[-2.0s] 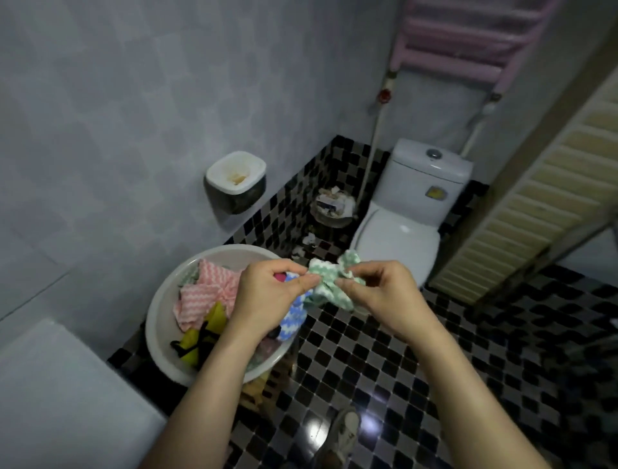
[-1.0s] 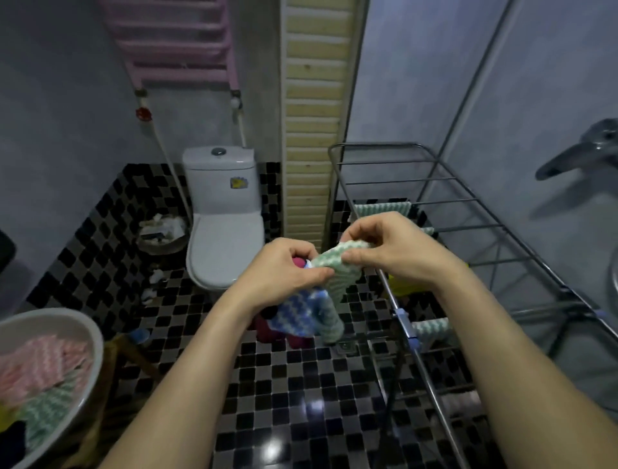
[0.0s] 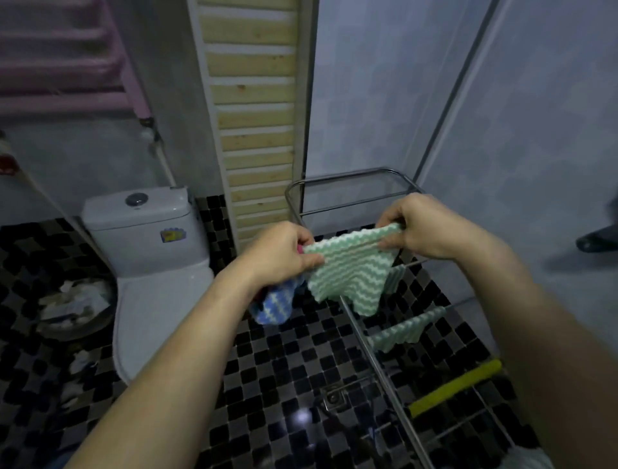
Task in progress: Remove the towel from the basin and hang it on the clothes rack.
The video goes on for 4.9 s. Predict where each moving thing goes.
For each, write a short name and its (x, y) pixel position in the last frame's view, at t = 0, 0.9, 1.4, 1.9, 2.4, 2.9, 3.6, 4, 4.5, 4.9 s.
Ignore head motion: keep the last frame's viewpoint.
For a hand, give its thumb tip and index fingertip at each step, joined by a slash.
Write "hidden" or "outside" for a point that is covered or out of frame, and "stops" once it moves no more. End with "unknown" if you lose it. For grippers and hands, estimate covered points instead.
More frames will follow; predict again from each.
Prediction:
green and white zigzag cloth: (352, 268) (339, 231) (350, 246) (349, 247) (346, 246) (342, 252) stops
blue and white zigzag cloth: (277, 302) (297, 261) (305, 281) (305, 280) (304, 267) (299, 230) (316, 177) (333, 199) (322, 211) (333, 214)
magenta and dark grey cloth: (300, 250) hidden hidden hidden (290, 263) (283, 218) (276, 186) (285, 210) (290, 195) hidden
left hand: (326, 257)/(306, 262) (316, 217)/(310, 221) (322, 238)/(321, 242) (322, 236)/(320, 241) (315, 225)/(314, 227) (303, 186)/(303, 186) (289, 149)/(294, 143) (305, 174)/(310, 170) (298, 189)/(297, 181) (307, 208)/(308, 207)
right hand: (376, 246)/(379, 239) (363, 210)/(369, 219) (377, 231)/(380, 229) (378, 227)/(378, 226) (378, 210)/(376, 219) (303, 208)/(294, 210) (332, 167)/(335, 165) (360, 181)/(363, 174) (342, 186)/(341, 183) (358, 199)/(364, 201)

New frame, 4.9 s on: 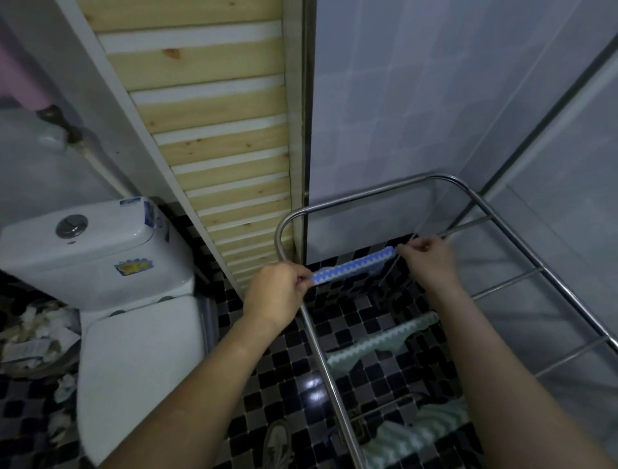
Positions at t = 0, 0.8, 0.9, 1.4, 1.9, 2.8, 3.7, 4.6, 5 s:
blue and white zigzag cloth: (353, 266) (346, 280) (347, 275) (334, 276) stops
magenta and dark grey cloth: hidden hidden hidden (263, 311) (291, 314) (376, 384) (610, 353) (548, 318) (521, 328)
left hand: (311, 275)/(313, 268) (304, 272)/(310, 270) (306, 276)/(310, 268) (272, 231)/(289, 212) (241, 244)/(242, 248) (397, 328)/(461, 338) (571, 315)/(592, 341) (556, 281)/(585, 298) (476, 289)/(487, 267)
right hand: (396, 246)/(407, 249) (390, 245)/(390, 260) (390, 240)/(390, 258) (282, 302)/(269, 274) (277, 321)/(279, 295) (487, 304)/(395, 333) outside outside (593, 302)/(603, 299)

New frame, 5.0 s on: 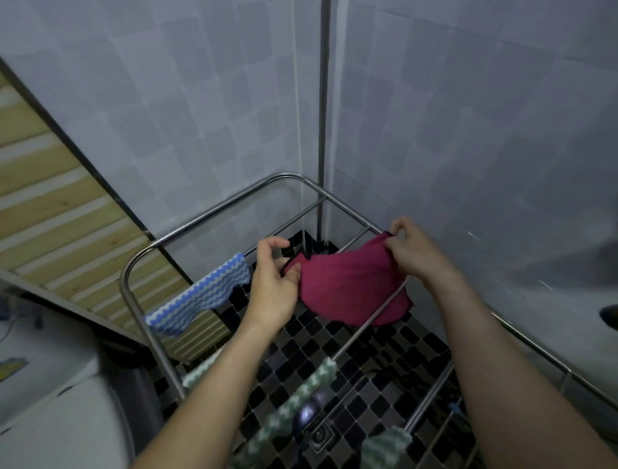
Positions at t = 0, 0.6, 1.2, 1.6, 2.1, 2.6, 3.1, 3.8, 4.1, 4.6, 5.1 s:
magenta and dark grey cloth: (351, 282) (329, 274) (333, 272) (335, 265) (332, 271) (328, 279) (339, 271) stops
left hand: (295, 265)/(290, 244) (279, 277)/(275, 236) (303, 280)/(299, 274) (304, 280)/(308, 270) (306, 279)/(304, 271) (284, 311)/(286, 299) (254, 462)/(253, 439) unknown
right hand: (391, 241)/(390, 237) (360, 235)/(350, 212) (367, 225)/(365, 230) (366, 226)/(371, 238) (361, 228)/(360, 230) (334, 263)/(329, 243) (278, 418)/(272, 409) outside unknown

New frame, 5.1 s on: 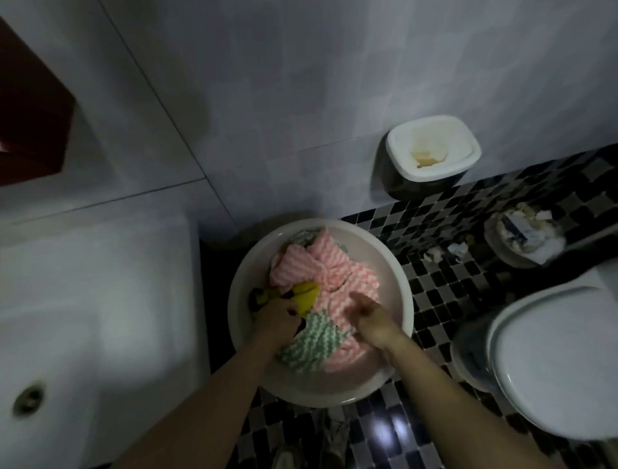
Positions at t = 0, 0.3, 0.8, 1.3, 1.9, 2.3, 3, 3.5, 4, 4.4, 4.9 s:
yellow cloth with black trim: (290, 298) (291, 300) (300, 317) (379, 323) (353, 367) outside hidden hidden hidden hidden hidden
pink and white zigzag cloth: (350, 298) (350, 300) (341, 343) (386, 346) (381, 374) outside hidden hidden hidden hidden hidden
green and white zigzag cloth: (313, 342) (313, 342) (313, 342) (306, 329) (335, 328) outside hidden hidden hidden hidden hidden
left hand: (298, 313)/(299, 317) (289, 281)/(300, 270) (334, 279)/(344, 267) (325, 365)/(332, 355) (346, 282)/(361, 289) outside unknown
right hand: (353, 317)/(346, 297) (353, 307)/(353, 300) (328, 293)/(325, 280) (417, 305)/(402, 306) (408, 334)/(382, 332) outside unknown

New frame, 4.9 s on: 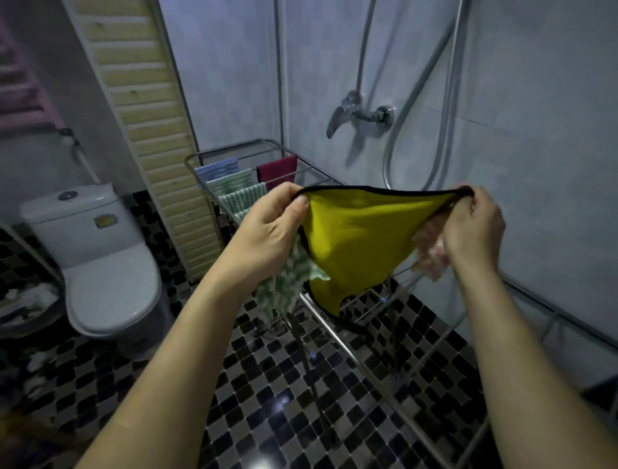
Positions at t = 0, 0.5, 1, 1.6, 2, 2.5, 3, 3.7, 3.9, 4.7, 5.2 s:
yellow cloth with black trim: (362, 242) (476, 272) (473, 296) (467, 302) (418, 266) (426, 296) (424, 292) (420, 294) (421, 286) (459, 286) (459, 286)
pink and white zigzag cloth: (432, 247) (484, 271) (488, 290) (489, 308) (420, 276) (438, 295) (436, 296) (435, 293) (432, 292) (447, 296) (434, 315)
green and white zigzag cloth: (286, 283) (359, 328) (345, 361) (356, 364) (337, 336) (337, 366) hidden hidden hidden (337, 355) (401, 364)
left hand: (308, 193)/(319, 206) (381, 279)/(392, 278) (384, 330)/(390, 323) (356, 312)/(366, 313) (311, 295)/(313, 290) (355, 319)/(352, 323) (350, 321)/(347, 323) (355, 328)/(351, 329) (356, 331)/(349, 328) (337, 321)/(344, 310) (428, 313)/(424, 298)
right hand: (472, 196)/(456, 189) (492, 223)/(486, 241) (461, 256)/(465, 267) (465, 270)/(461, 268) (417, 240)/(412, 237) (431, 273)/(429, 272) (427, 270)/(427, 274) (422, 261)/(425, 268) (424, 260)/(425, 267) (442, 267)/(436, 263) (429, 290)/(418, 280)

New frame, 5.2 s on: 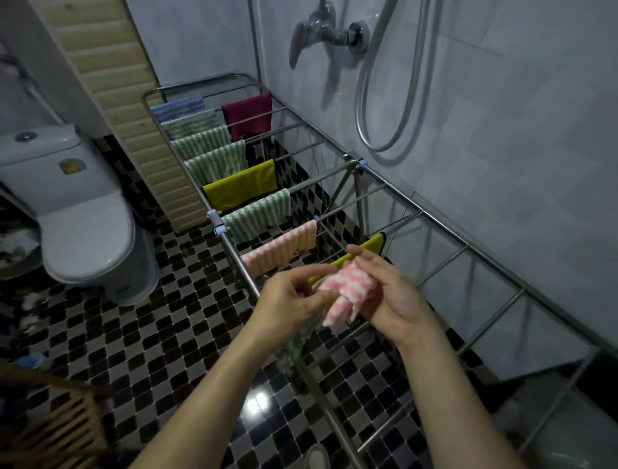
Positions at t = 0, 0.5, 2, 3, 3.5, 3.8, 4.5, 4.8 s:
pink and white zigzag cloth: (347, 292) (344, 305) (346, 309) (356, 342) (380, 341) (380, 341) (380, 341) hidden
green and white zigzag cloth: (295, 346) (283, 342) hidden hidden (280, 377) (280, 391) (334, 446) (347, 410)
left hand: (339, 290)/(341, 270) (338, 280)/(338, 290) (327, 308)/(328, 299) (323, 353)/(311, 363) (287, 340)/(300, 317) (292, 344)/(298, 318) (329, 423)/(337, 412) (319, 361)/(335, 379)
right hand: (352, 261)/(343, 248) (326, 309)/(336, 260) (384, 268)/(373, 262) (387, 309)/(391, 307) (370, 312)/(357, 310) (304, 370)/(298, 328) (353, 372)/(334, 379) (377, 391)/(370, 377)

